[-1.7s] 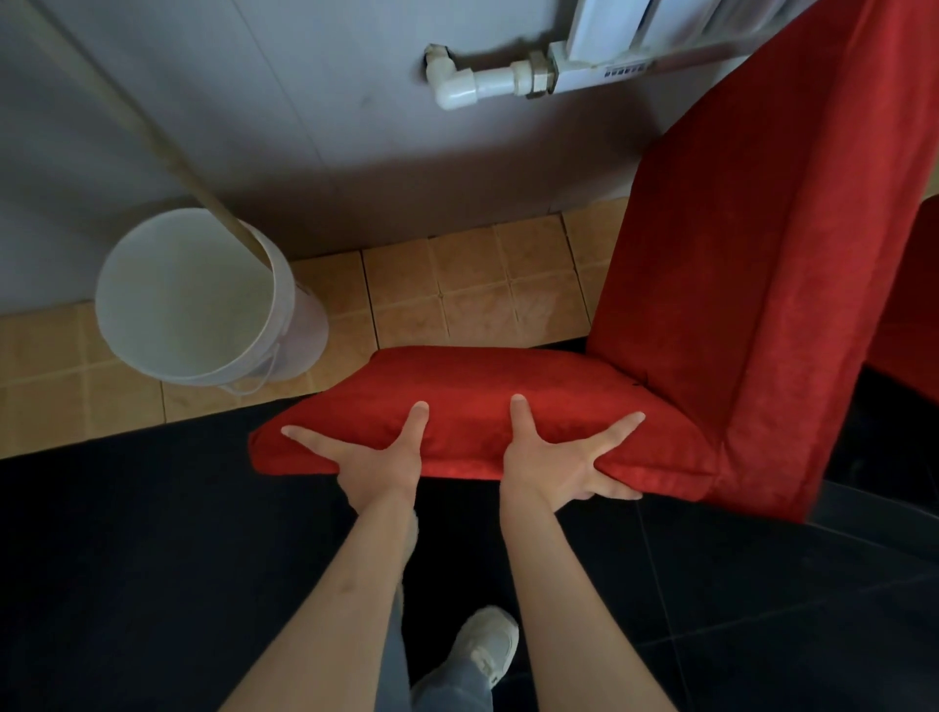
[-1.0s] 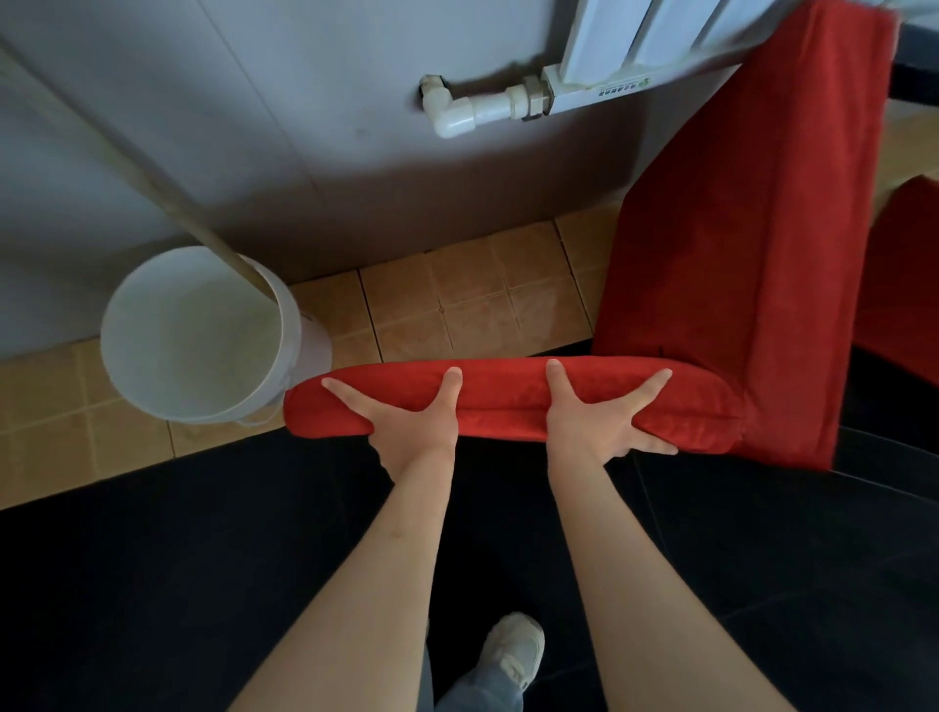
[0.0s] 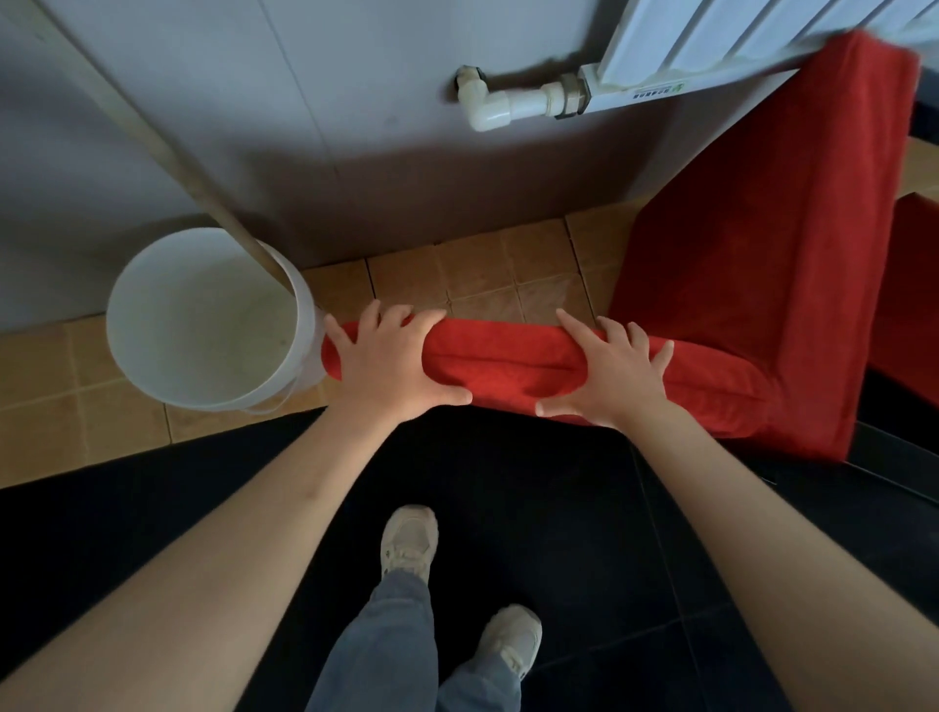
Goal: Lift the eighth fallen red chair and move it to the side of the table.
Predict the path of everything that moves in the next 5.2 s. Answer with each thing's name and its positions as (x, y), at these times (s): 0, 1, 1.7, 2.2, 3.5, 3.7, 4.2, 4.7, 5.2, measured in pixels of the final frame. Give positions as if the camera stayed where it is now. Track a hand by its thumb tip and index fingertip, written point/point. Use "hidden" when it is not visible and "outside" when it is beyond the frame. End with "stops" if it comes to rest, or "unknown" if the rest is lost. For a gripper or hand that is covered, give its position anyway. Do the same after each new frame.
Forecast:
red covered dining chair: (697, 335) (676, 380) (628, 547) (586, 654) (473, 672) (479, 677) (465, 679) outside outside
left hand: (475, 392)/(444, 307) (446, 470)/(425, 383) (366, 612)/(359, 505) (325, 677)/(328, 560) (251, 676)/(247, 572) (249, 680)/(251, 578) (251, 681)/(251, 563) outside/(237, 629) outside
right hand: (529, 407)/(561, 304) (516, 466)/(530, 366) (445, 605)/(478, 493) (403, 678)/(453, 556) (326, 656)/(355, 531) (329, 658)/(366, 536) (321, 663)/(370, 533) (330, 700)/(390, 555) outside/(561, 641)

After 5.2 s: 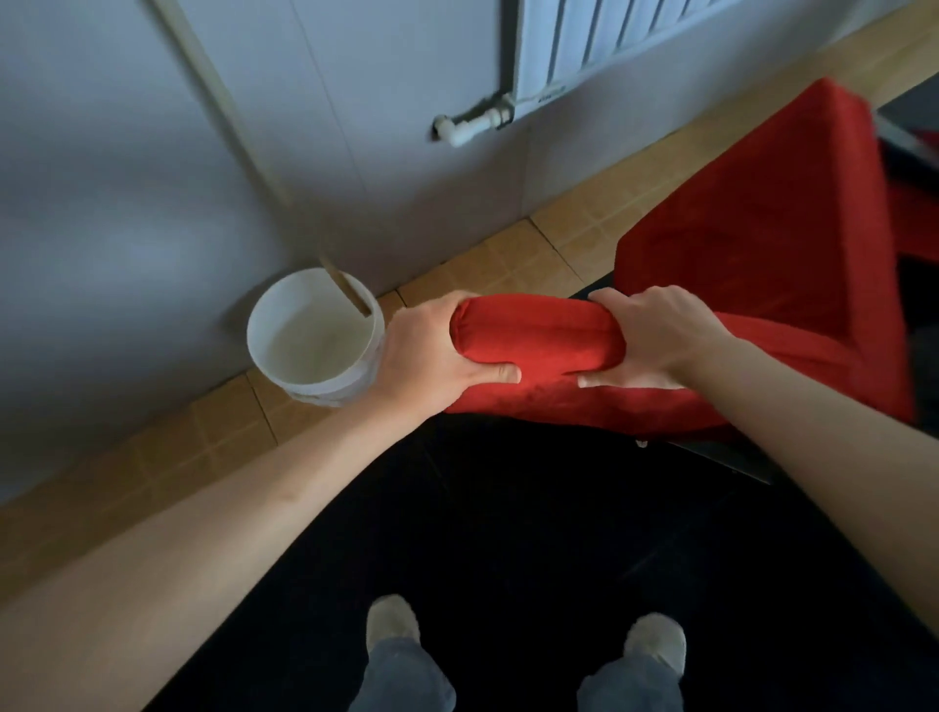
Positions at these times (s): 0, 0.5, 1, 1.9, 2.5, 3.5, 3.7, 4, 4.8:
red covered dining chair: (726, 316) (826, 218) (874, 234) (904, 275) outside outside outside outside outside
left hand: (529, 378)/(492, 309) outside/(887, 84) outside outside outside outside outside outside outside
right hand: (572, 382)/(592, 302) (876, 274)/(879, 165) outside outside unknown

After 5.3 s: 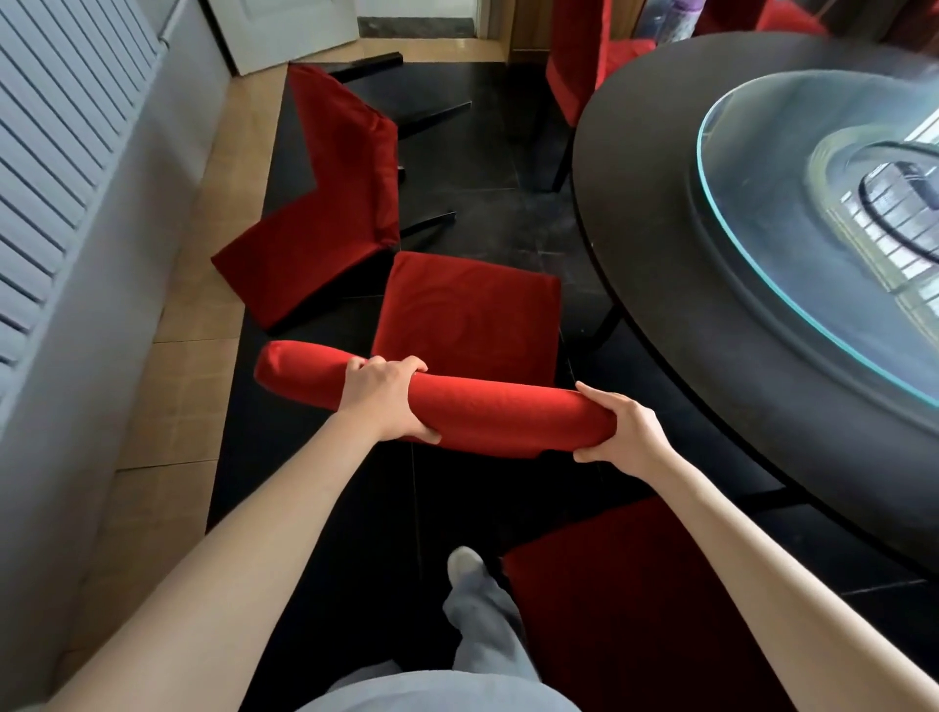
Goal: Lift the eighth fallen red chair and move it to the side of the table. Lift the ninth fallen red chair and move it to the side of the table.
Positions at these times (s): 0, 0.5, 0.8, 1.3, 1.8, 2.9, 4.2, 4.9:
red covered dining chair: (462, 382) (467, 369) (472, 357) (466, 347) (485, 376) (485, 376) (485, 376) hidden
left hand: (443, 438)/(425, 369) (447, 422)/(428, 356) (449, 406)/(431, 352) (440, 359)/(406, 323) (277, 295)/(231, 289) (91, 224)/(89, 230) (189, 186)/(175, 198) (291, 277)/(264, 299)
right hand: (575, 463)/(576, 384) (576, 447)/(577, 371) (574, 432)/(576, 357) (528, 387)/(533, 321) (404, 307)/(399, 255) (214, 241)/(261, 218) (250, 178)/(280, 166) (327, 253)/(349, 238)

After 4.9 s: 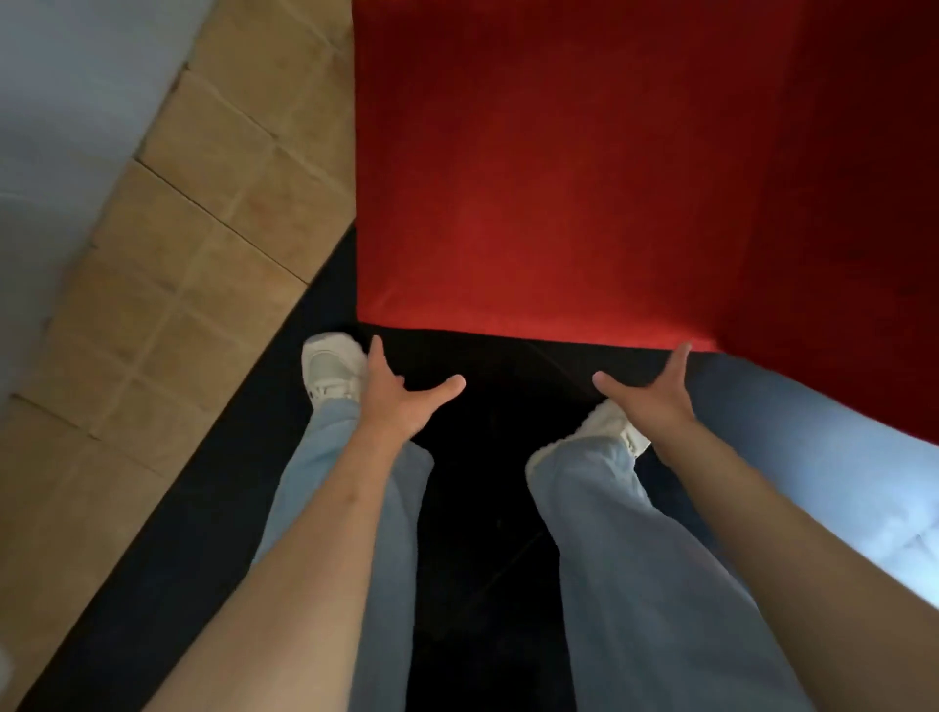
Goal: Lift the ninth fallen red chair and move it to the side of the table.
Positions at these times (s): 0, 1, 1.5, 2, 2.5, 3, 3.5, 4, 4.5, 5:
red covered dining chair: (719, 176) (698, 196) (720, 199) (804, 143) outside outside outside outside outside outside
left hand: (461, 378)/(375, 338) (498, 275)/(415, 319) (500, 272)/(413, 317) (507, 237)/(397, 300) (535, 108)/(369, 147) outside outside outside outside outside
right hand: (594, 372)/(686, 341) (622, 295)/(702, 340) (618, 288)/(708, 331) (678, 244)/(788, 309) (817, 62)/outside outside outside outside outside outside

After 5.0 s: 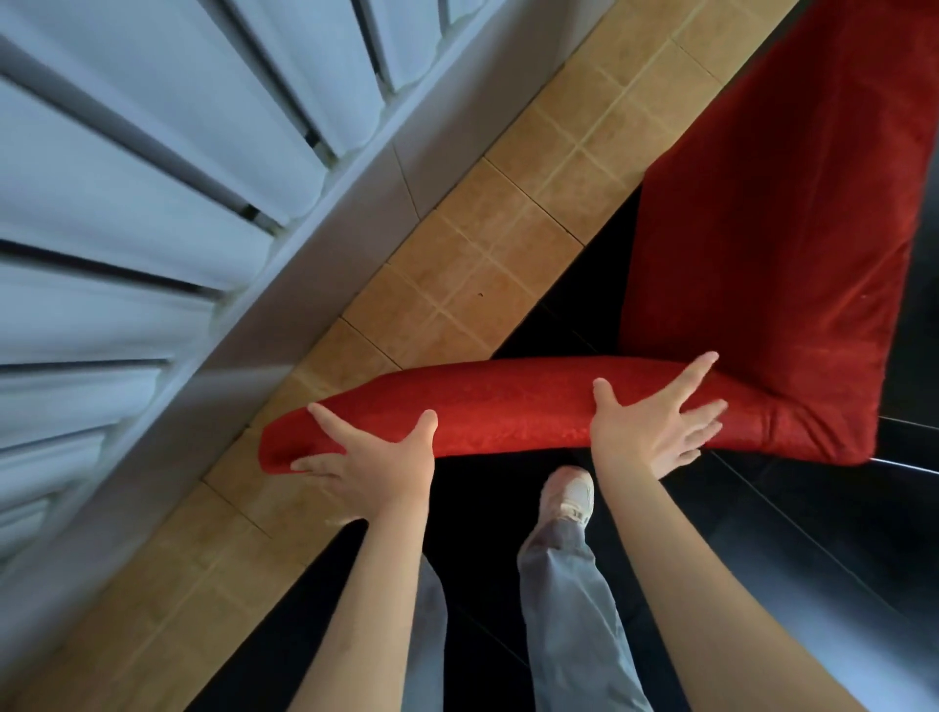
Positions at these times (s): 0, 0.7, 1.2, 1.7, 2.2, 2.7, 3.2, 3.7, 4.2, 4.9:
red covered dining chair: (682, 352) (638, 386) (620, 386) (619, 387) (621, 388) (661, 395) (768, 414) outside outside hidden
left hand: (434, 409)/(313, 404) (357, 477)/(345, 385) (355, 477)/(346, 383) (354, 467)/(346, 377) (352, 458)/(348, 379) (362, 466)/(361, 382) (376, 484)/(382, 384) (543, 591)/(546, 411) unknown
right hand: (599, 381)/(712, 357) (419, 473)/(423, 365) (443, 464)/(425, 361) (441, 455)/(431, 362) (431, 447)/(429, 358) (455, 448)/(458, 353) (502, 464)/(498, 358) (716, 525)/(686, 383) outside unknown

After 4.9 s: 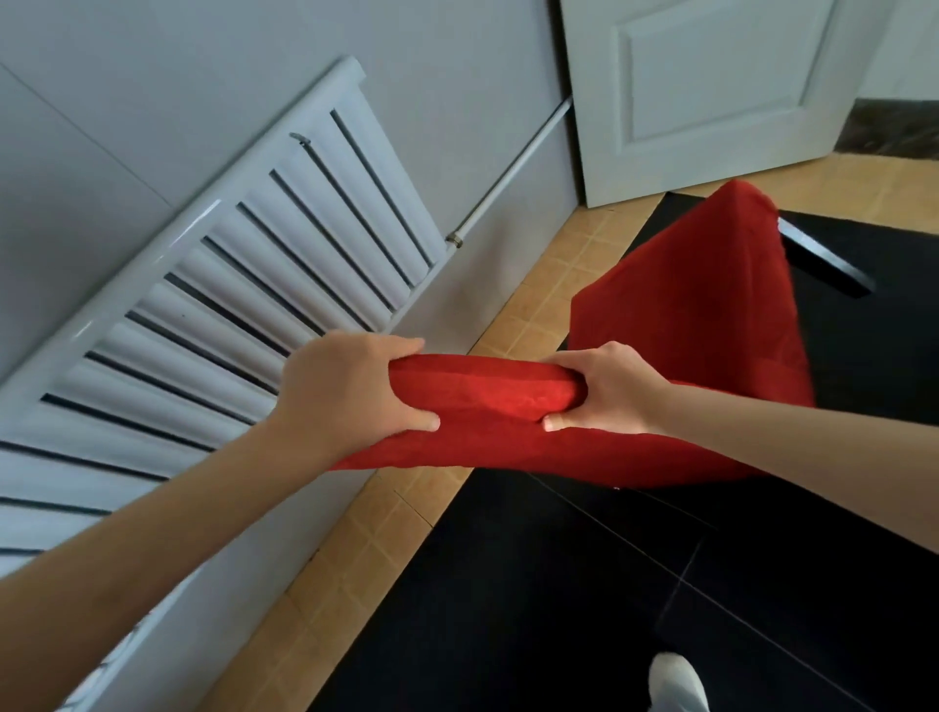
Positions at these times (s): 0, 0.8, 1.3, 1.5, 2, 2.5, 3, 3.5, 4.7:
red covered dining chair: (653, 374) (779, 365) (886, 367) outside outside outside outside outside outside
left hand: (451, 410)/(431, 324) (674, 424)/(585, 252) (745, 427)/(685, 294) (827, 437)/(739, 270) (917, 455)/(800, 308) outside outside outside outside
right hand: (537, 422)/(524, 363) (692, 425)/(673, 346) (904, 447)/(846, 288) outside/(923, 247) outside outside outside outside outside

